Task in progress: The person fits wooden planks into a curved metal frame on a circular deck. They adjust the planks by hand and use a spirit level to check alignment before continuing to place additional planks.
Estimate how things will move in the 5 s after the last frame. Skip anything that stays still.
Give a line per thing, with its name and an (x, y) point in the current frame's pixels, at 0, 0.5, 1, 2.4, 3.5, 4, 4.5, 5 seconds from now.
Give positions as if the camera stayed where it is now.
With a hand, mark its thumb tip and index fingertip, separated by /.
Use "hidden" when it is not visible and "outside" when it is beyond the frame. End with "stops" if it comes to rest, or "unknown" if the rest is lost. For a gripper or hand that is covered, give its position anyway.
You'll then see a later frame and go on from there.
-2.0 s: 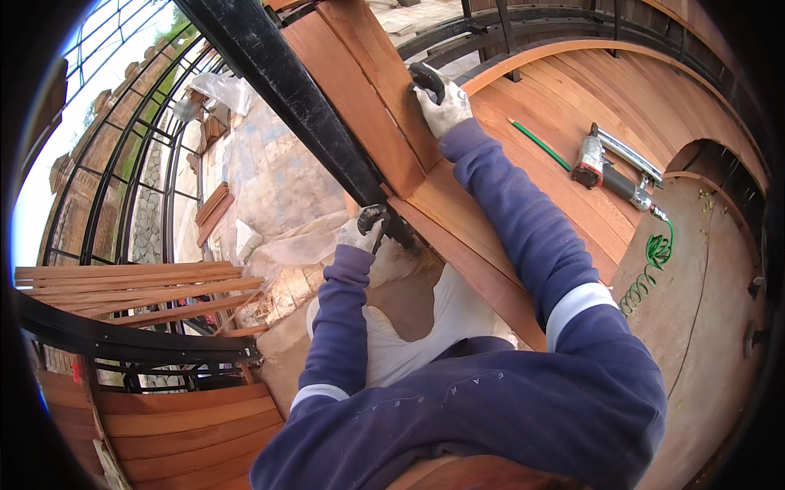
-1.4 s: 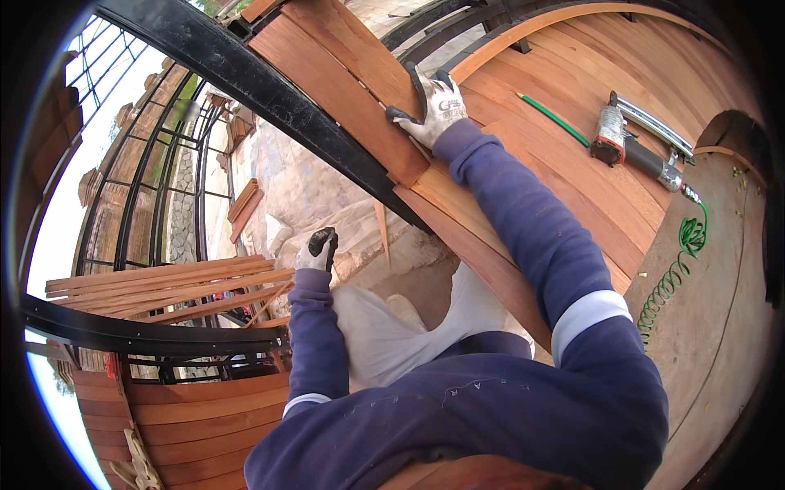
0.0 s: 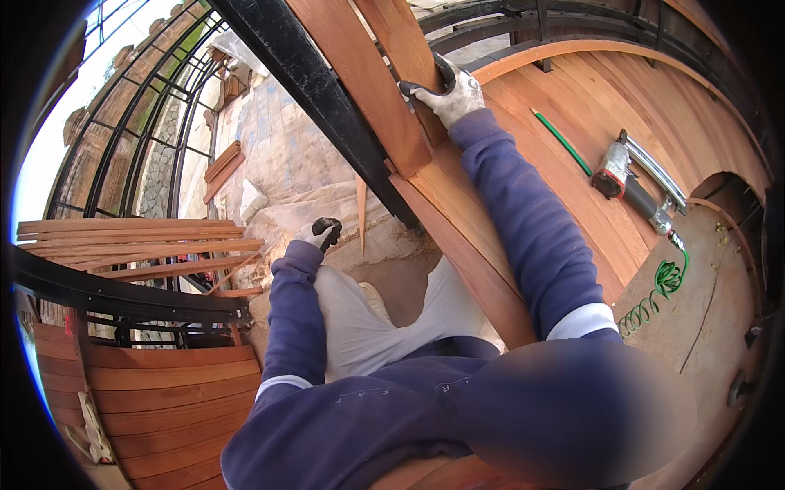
left hand: (333, 225)/(337, 226) (335, 224)/(340, 224) (338, 228)/(340, 227) (339, 227)/(342, 225) (404, 148)/(384, 143) (406, 147)/(389, 146) stops
right hand: (410, 88)/(427, 60) (419, 88)/(434, 59) (415, 90)/(433, 57) (418, 96)/(438, 58) (412, 98)/(440, 54) (422, 96)/(442, 57) (433, 86)/(439, 60) (435, 85)/(440, 62)

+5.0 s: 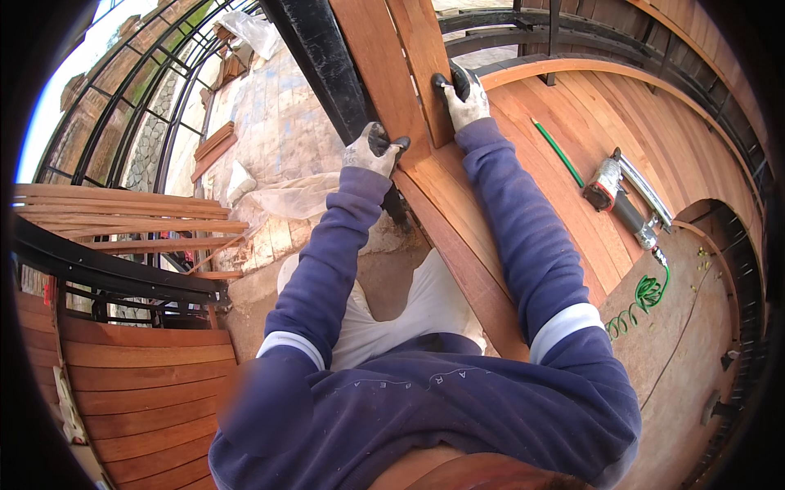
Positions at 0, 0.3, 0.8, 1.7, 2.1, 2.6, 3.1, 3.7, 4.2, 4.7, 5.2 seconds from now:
wide reddish-brown wooden plank: (383, 71) (382, 99) (283, 194) (309, 193) (302, 200) (309, 200) (324, 194) (349, 191) (319, 183) (257, 250) hidden
orange-brown wooden plank with dark knots: (423, 55) (424, 57) (423, 44) (469, 32) (482, 40) (483, 38) (484, 37) (483, 35) (482, 33) (492, 41) (495, 31)
left hand: (401, 144)/(391, 140) (393, 194)/(389, 181) (365, 259)/(361, 247) (369, 258)/(362, 252) (371, 268)/(362, 259) (373, 272)/(366, 262) (374, 275)/(367, 263) (374, 274)/(369, 264) (370, 270)/(366, 259) (288, 291)/(283, 288) (279, 256)/(276, 253)
right hand: (441, 84)/(449, 63) (438, 85)/(446, 63) (424, 89)/(450, 55) (452, 80)/(494, 51) (463, 73)/(501, 47) (463, 68)/(502, 38) (465, 72)/(503, 45) unknown

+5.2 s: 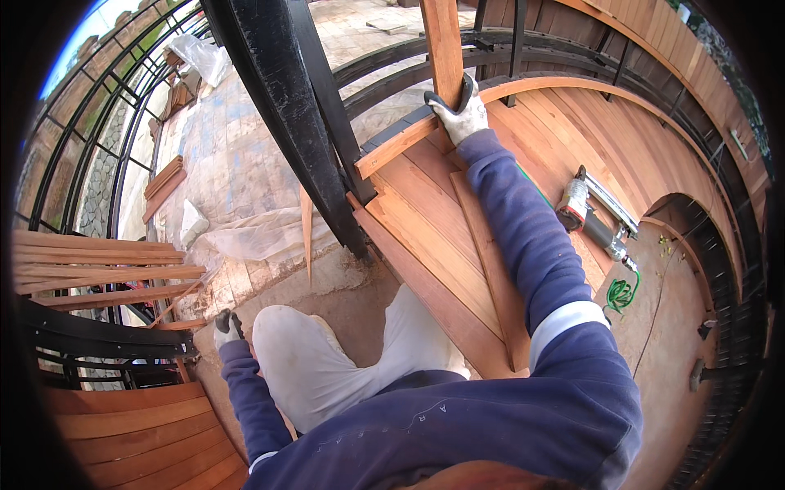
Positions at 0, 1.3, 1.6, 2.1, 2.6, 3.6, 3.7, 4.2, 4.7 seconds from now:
orange-brown wooden plank with dark knots: (444, 51) (420, 79) (404, 105) (393, 62) (371, 22) (381, 62) (385, 62) (384, 61) (389, 70)
light orange wooden plank: hidden hidden (401, 37) (342, 68) (406, 33) (584, 83) (586, 64) outside hidden
left hand: (234, 313)/(231, 311) (432, 47)/(426, 41) (419, 66)/(408, 62) (406, 74)/(390, 66) (385, 70)/(406, 64) (406, 82)/(394, 77) (412, 84)/(400, 79) stops
right hand: (426, 103)/(463, 75) (432, 92)/(445, 71) (436, 94)/(441, 71) (440, 81)/(472, 58) (348, 149)/(412, 84) (605, 233)/(623, 172) (618, 195)/(632, 136) outside outside

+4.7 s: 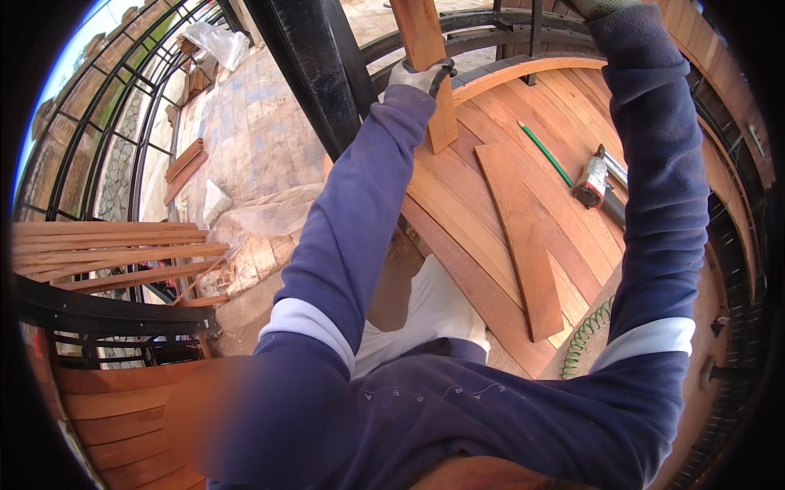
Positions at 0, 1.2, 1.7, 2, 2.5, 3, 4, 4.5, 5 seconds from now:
orange-brown wooden plank with dark knots: (426, 51) (416, 47) (418, 44) (414, 47) (413, 47) (416, 49) (407, 48) stops
left hand: (447, 66)/(438, 62) (443, 70)/(436, 67) (444, 71)/(437, 65) (441, 70)/(434, 65) (440, 71)/(433, 68) (442, 70)/(433, 66) (436, 69)/(428, 64) stops
right hand: outside outside outside outside outside outside (502, 8)/outside (471, 115)/(507, 66) (447, 167)/(457, 134)

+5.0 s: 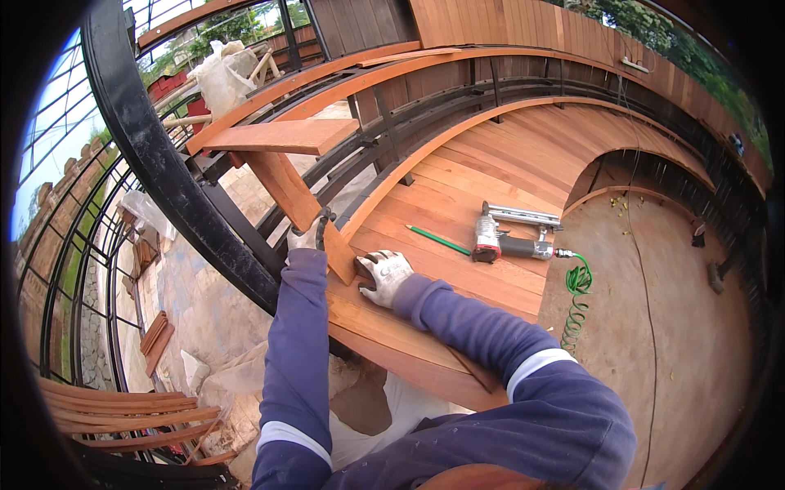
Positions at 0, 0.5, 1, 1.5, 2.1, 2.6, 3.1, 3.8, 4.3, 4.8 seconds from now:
orange-brown wooden plank with dark knots: (298, 205) (306, 200) (304, 201) (307, 200) (309, 193) (311, 200) (310, 202) (307, 205) (316, 195) (329, 195)
left hand: (326, 214)/(317, 203) (329, 212)/(326, 208) (329, 213)/(323, 207) (329, 212)/(324, 206) (328, 211)/(327, 206) (329, 211)/(325, 208) (315, 208)/(319, 207) (327, 212)/(325, 204) (339, 217)/(334, 211) (337, 212)/(335, 202)
right hand: (365, 287)/(363, 257) (368, 289)/(366, 263) (368, 290)/(367, 265) (369, 289)/(367, 266) (374, 282)/(368, 257) (376, 272)/(371, 248) (373, 277)/(369, 252) (364, 280)/(367, 242) (340, 263)/(358, 214) (345, 257)/(365, 209)

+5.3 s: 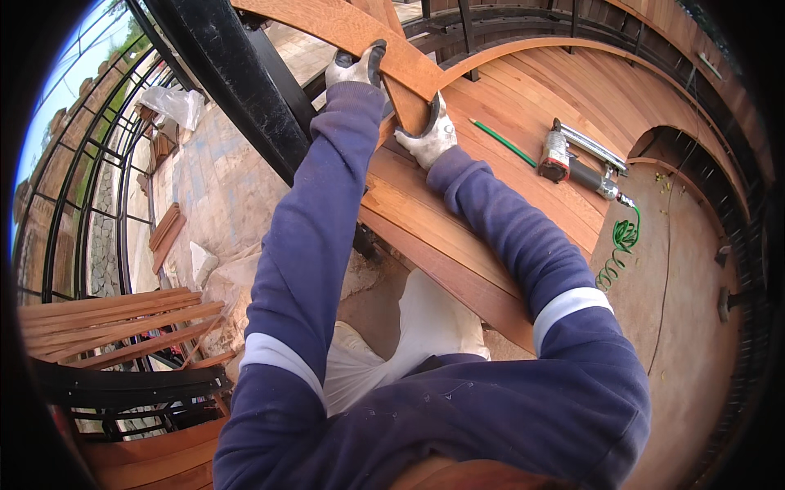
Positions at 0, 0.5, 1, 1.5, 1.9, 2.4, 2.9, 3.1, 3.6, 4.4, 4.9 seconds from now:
orange-brown wooden plank with dark knots: (405, 100) (440, 84) (450, 67) (465, 71) (599, 263) (618, 328) (638, 218) (591, 52) outside (591, 101) (500, 120)
light orange wooden plank: (343, 31) (368, 141) (410, 242) (385, 323) (357, 193) outside (447, 2) (447, 7) outside outside outside
left hand: (383, 44)/(373, 37) (363, 128)/(359, 105) (388, 284)/(410, 283) (363, 359)/(373, 341) (337, 275)/(342, 251) (402, 2)/(391, 6) (439, 9)/(404, 4) (436, 11)/(400, 9) (429, 1)/outside outside outside
right hand: (397, 132)/(434, 84) (420, 112)/(438, 94) (439, 115)/(444, 98) (445, 118)/(468, 111) (577, 350)/(586, 335) (600, 407)/(616, 387) (633, 319)/(626, 307) (601, 87)/(593, 86) outside/(547, 8) (530, 107)/(543, 88) (463, 124)/(473, 114)

